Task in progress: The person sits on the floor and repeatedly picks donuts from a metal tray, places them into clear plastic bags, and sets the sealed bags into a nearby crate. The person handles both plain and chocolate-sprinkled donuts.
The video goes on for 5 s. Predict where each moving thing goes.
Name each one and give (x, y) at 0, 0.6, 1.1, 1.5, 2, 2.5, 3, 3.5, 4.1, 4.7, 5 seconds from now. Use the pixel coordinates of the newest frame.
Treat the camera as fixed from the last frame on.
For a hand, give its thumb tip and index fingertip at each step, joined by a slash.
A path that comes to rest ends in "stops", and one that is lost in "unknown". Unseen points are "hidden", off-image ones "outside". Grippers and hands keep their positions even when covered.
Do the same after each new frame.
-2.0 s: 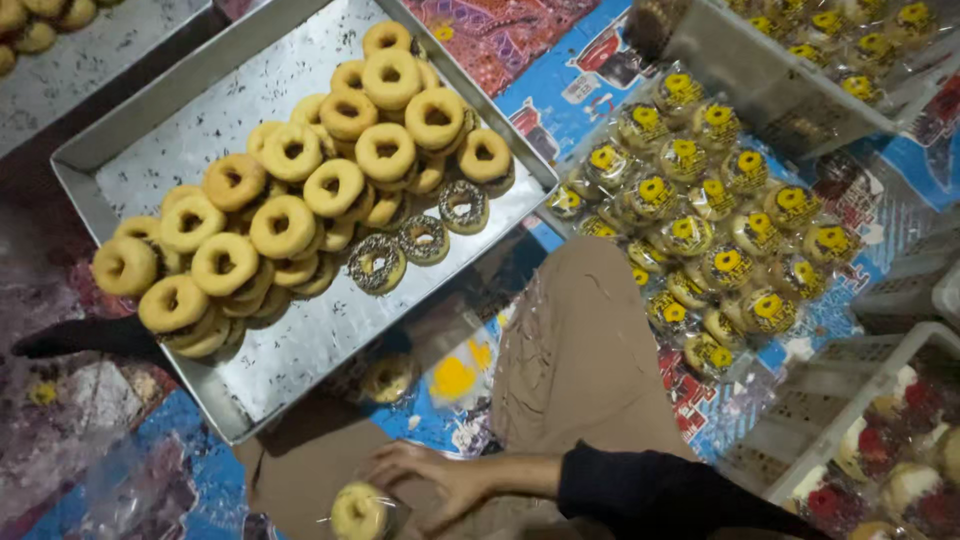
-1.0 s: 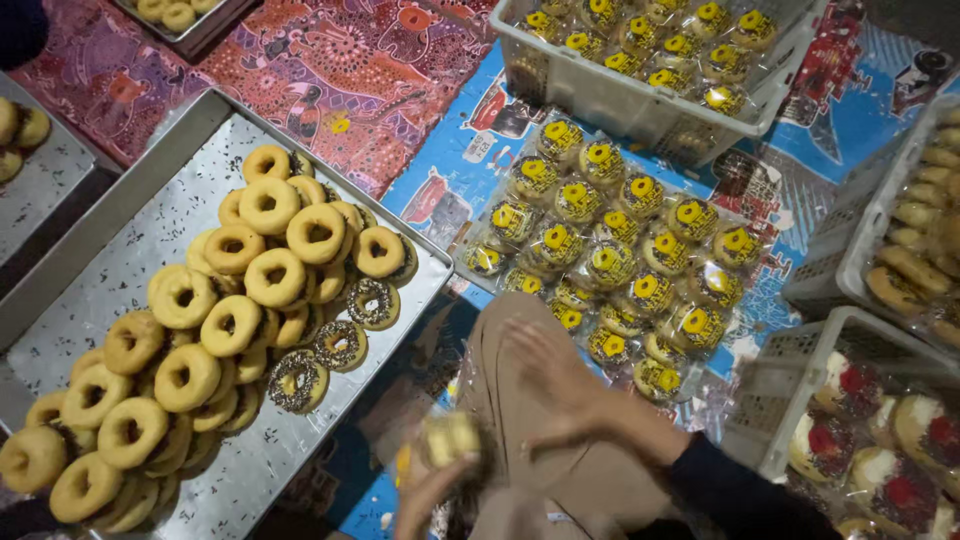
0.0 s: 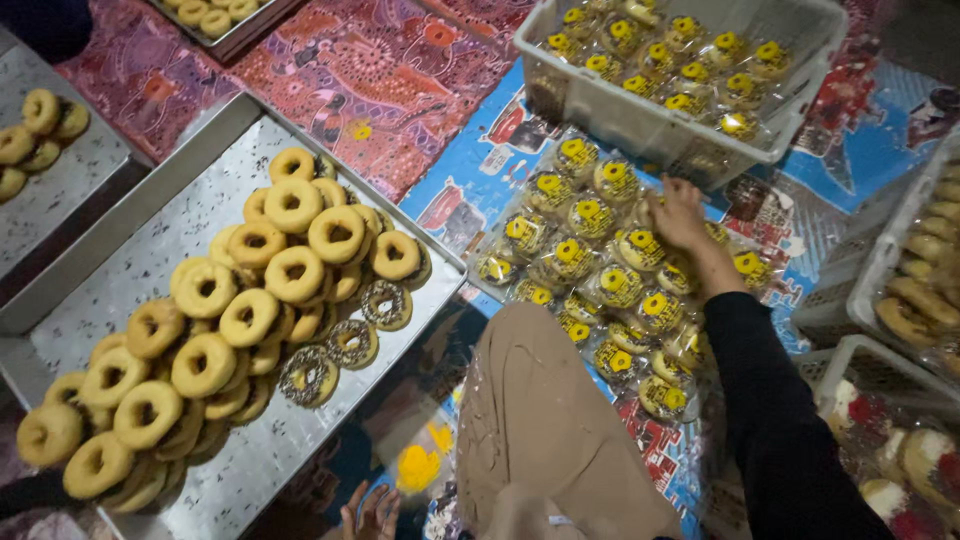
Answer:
pair of bagged donuts: (654, 218) (608, 229) stops
chocolate-sprinkled donut: (309, 376) (309, 376) (309, 376) (309, 376) (309, 376) (293, 380) (302, 525) outside outside outside outside
clear bag with yellow logo: hidden hidden hidden (388, 462) (394, 444) outside outside outside outside outside outside
left hand: (331, 486)/(362, 453) (336, 536)/(356, 508) outside/(367, 527) (411, 474)/(366, 478) (390, 469)/(392, 449) outside outside outside outside outside outside
right hand: (642, 193)/(665, 166) (625, 265)/(646, 245) (549, 317)/(563, 290) (389, 448)/(376, 432) (425, 452)/(406, 447) (280, 440)/(253, 374) outside/(252, 493) outside outside outside (363, 481)/(359, 473)

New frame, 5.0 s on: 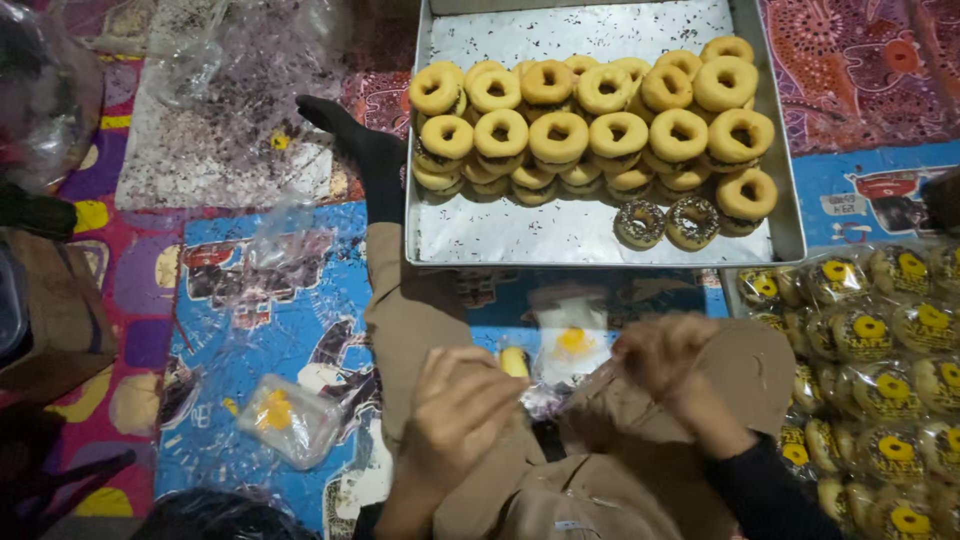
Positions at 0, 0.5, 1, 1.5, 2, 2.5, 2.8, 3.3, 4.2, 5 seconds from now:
chocolate-sprinkled donut: (513, 364) (461, 319) (476, 322) (490, 314) (508, 302) stops
chocolate-sprinkled donut: (641, 224) (641, 224) (641, 224) (641, 224) (641, 224) (640, 226) (599, 304) (524, 291) (580, 352) (456, 373)
clear bag with yellow logo: (513, 368) (461, 319) (476, 321) (490, 313) (508, 302) stops
clear bag with yellow logo: hidden hidden (567, 327) (561, 344) (568, 322) (485, 279) (498, 283) (511, 285) (579, 358) (457, 372)
left hand: (522, 398)/(518, 376) (442, 324)/(434, 325) (456, 326)/(448, 329) (542, 325)/(509, 314) (537, 320)/(540, 296) (446, 265)/(467, 258) (459, 271)/(480, 259) (507, 287)/(485, 246) (561, 371)/(556, 360) (433, 362)/(424, 377)
right hand: (622, 332)/(626, 325) (489, 315)/(492, 320) (547, 315)/(548, 304) (574, 332)/(570, 327) (583, 377)/(575, 341) (629, 243)/(657, 187) (625, 326)/(683, 226) (554, 336)/(634, 274) (585, 372)/(585, 355) (494, 382)/(502, 385)

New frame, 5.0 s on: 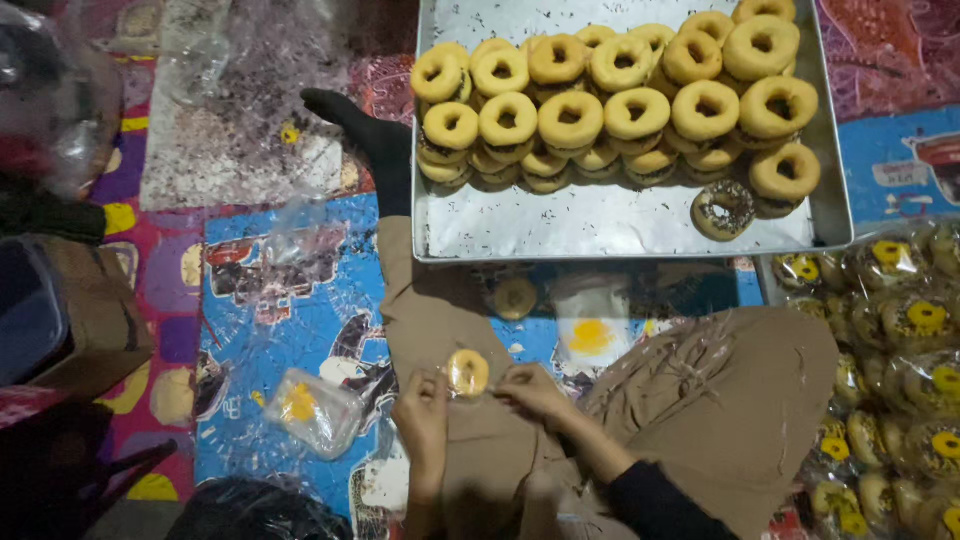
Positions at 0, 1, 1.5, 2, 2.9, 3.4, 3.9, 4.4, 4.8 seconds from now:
chocolate-sprinkled donut: (723, 210) (723, 210) (728, 226) (598, 340) (597, 367) (480, 373) (417, 327) (460, 397) (446, 373)
clear bag with yellow logo: hidden (652, 300) (526, 301) (522, 297) (589, 359) (474, 366) (418, 326) (462, 395) (448, 367)
left hand: (443, 364)/(435, 378) (651, 361)/(630, 321) (478, 285)/(489, 270) (491, 297)/(502, 271) (566, 377)/(562, 361) (459, 366)/(459, 360) (406, 333)/(403, 333) (424, 346)/(421, 345) (402, 334)/(399, 335)
right hand: (507, 380)/(515, 383) (636, 353)/(632, 335) (709, 242)/(767, 234) (606, 370)/(623, 325) (615, 368)/(606, 353) (605, 365)/(595, 332) (478, 326)/(479, 314) (474, 366)/(465, 362) (461, 327)/(457, 325)

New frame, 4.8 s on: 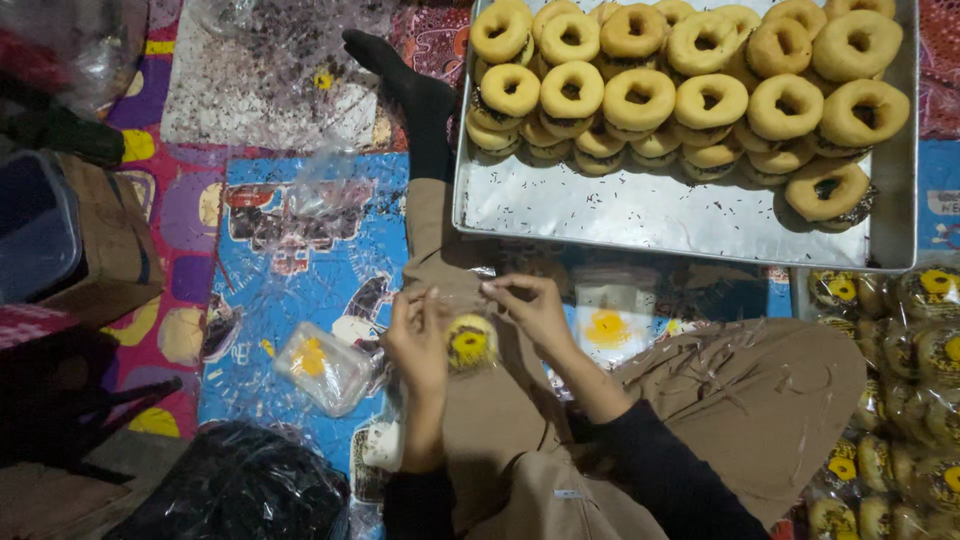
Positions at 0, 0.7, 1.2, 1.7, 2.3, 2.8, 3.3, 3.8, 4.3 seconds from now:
chocolate-sprinkled donut: hidden hidden (556, 295) (568, 323) outside outside outside hidden hidden
chocolate-sprinkled donut: hidden hidden hidden (558, 319) outside outside outside hidden hidden
chocolate-sprinkled donut: (470, 342) (611, 339) outside outside outside outside stops
clear bag with yellow logo: hidden hidden (543, 293) (551, 319) (927, 526) outside outside hidden hidden
clear bag with yellow logo: hidden hidden hidden (558, 319) outside outside outside hidden hidden
clear bag with yellow logo: (470, 336) (610, 339) outside outside outside outside stops
left hand: (432, 297)/(428, 298) (544, 313)/(531, 298) (558, 313)/(523, 303) (576, 340)/(561, 291) (762, 412)/(776, 403) (589, 326)/(611, 330) (571, 319)/(589, 324) (550, 332)/(570, 330) (504, 345)/(520, 340)
right hand: (491, 297)/(486, 295) (609, 343)/(619, 313) (932, 536)/outside outside outside outside outside outside (614, 299)/(611, 273)

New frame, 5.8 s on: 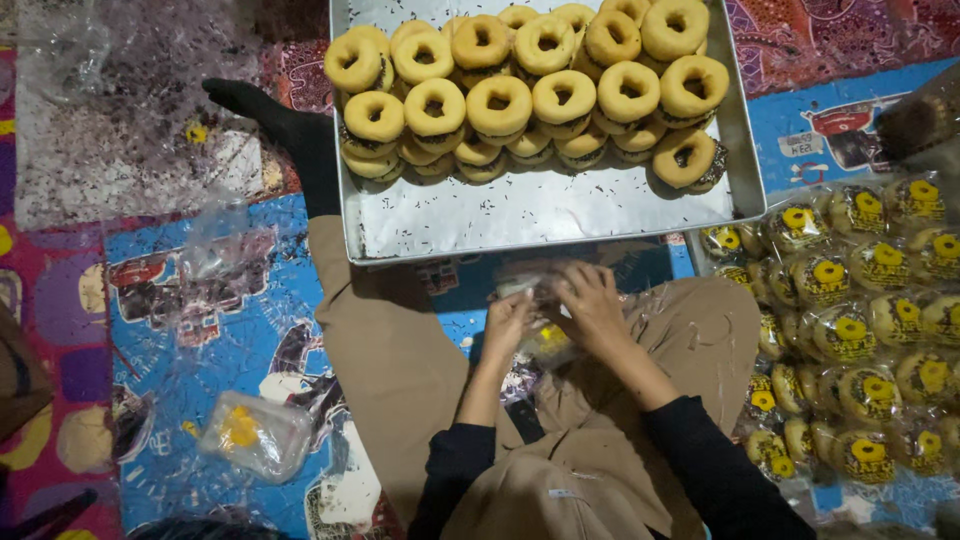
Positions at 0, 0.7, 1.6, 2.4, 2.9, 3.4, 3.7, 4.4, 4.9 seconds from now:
donut with sprinkled side: (684, 158) (684, 158) (701, 148) (526, 307) (563, 404) (554, 357) (453, 378) (444, 305) (468, 286)
clear bag with yellow logo: (540, 307) (627, 289) (515, 285) (531, 319) (566, 421) (563, 382) (453, 380) (444, 305) (468, 286)
clear bag with yellow logo: hidden hidden hidden hidden hidden hidden hidden (522, 314) (575, 298)
left hand: (529, 291)/(541, 297) (531, 301)/(537, 298) (465, 281)/(486, 268) (488, 286)/(499, 251) (523, 316)/(509, 295) (537, 375)/(531, 369) (427, 298)/(430, 296) (423, 308)/(415, 318) (588, 318)/(589, 304)
right hand: (550, 310)/(548, 282) (620, 329)/(614, 314) (675, 165)/(725, 131) (567, 339)/(612, 257) (575, 368)/(554, 296) (565, 364)/(558, 348) (554, 332)/(543, 286) (526, 291)/(521, 284) (592, 337)/(585, 308)

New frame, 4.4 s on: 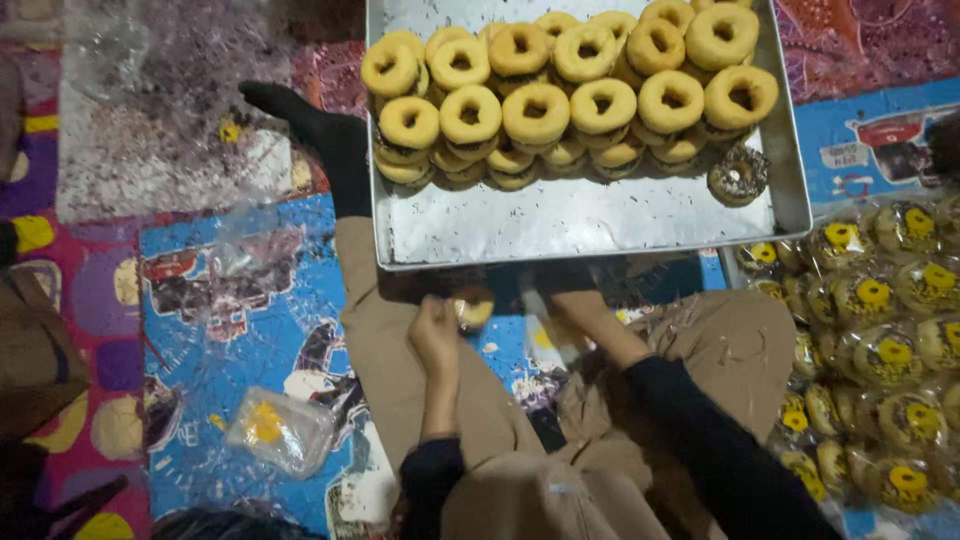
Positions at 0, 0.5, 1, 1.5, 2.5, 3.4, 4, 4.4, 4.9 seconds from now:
donut with sprinkled side: (471, 307) (495, 289) (495, 289) (495, 289) (495, 289) (495, 289) (495, 289) hidden hidden
chocolate-sprinkled donut: (737, 175) (737, 175) (758, 170) (610, 342) (638, 387) (438, 339) (479, 302) (496, 298) (496, 298)
clear bag with yellow logo: (471, 307) (495, 289) (495, 289) (495, 289) (495, 289) (495, 289) (495, 289) hidden hidden
clear bag with yellow logo: (547, 318) (605, 305) (530, 286) (515, 275) (646, 403) (438, 340) (479, 302) (496, 298) (496, 298)
clear bag with yellow logo: hidden hidden hidden hidden hidden hidden (550, 313) (604, 313) (451, 289)
left hand: (449, 310)/(440, 320) (617, 325)/(618, 311) (473, 260)/(484, 252) (467, 264)/(486, 242) (608, 400)/(601, 392) (418, 337)/(412, 346) (479, 295)/(457, 289) (609, 315)/(608, 303) (402, 284)/(416, 278)
right hand: (552, 295)/(547, 288) (619, 344)/(612, 314) (720, 191)/(790, 147) (611, 368)/(679, 285) (631, 391)/(619, 368) (470, 335)/(468, 341) (559, 300)/(559, 286) (604, 339)/(588, 323) (715, 197)/(730, 177)

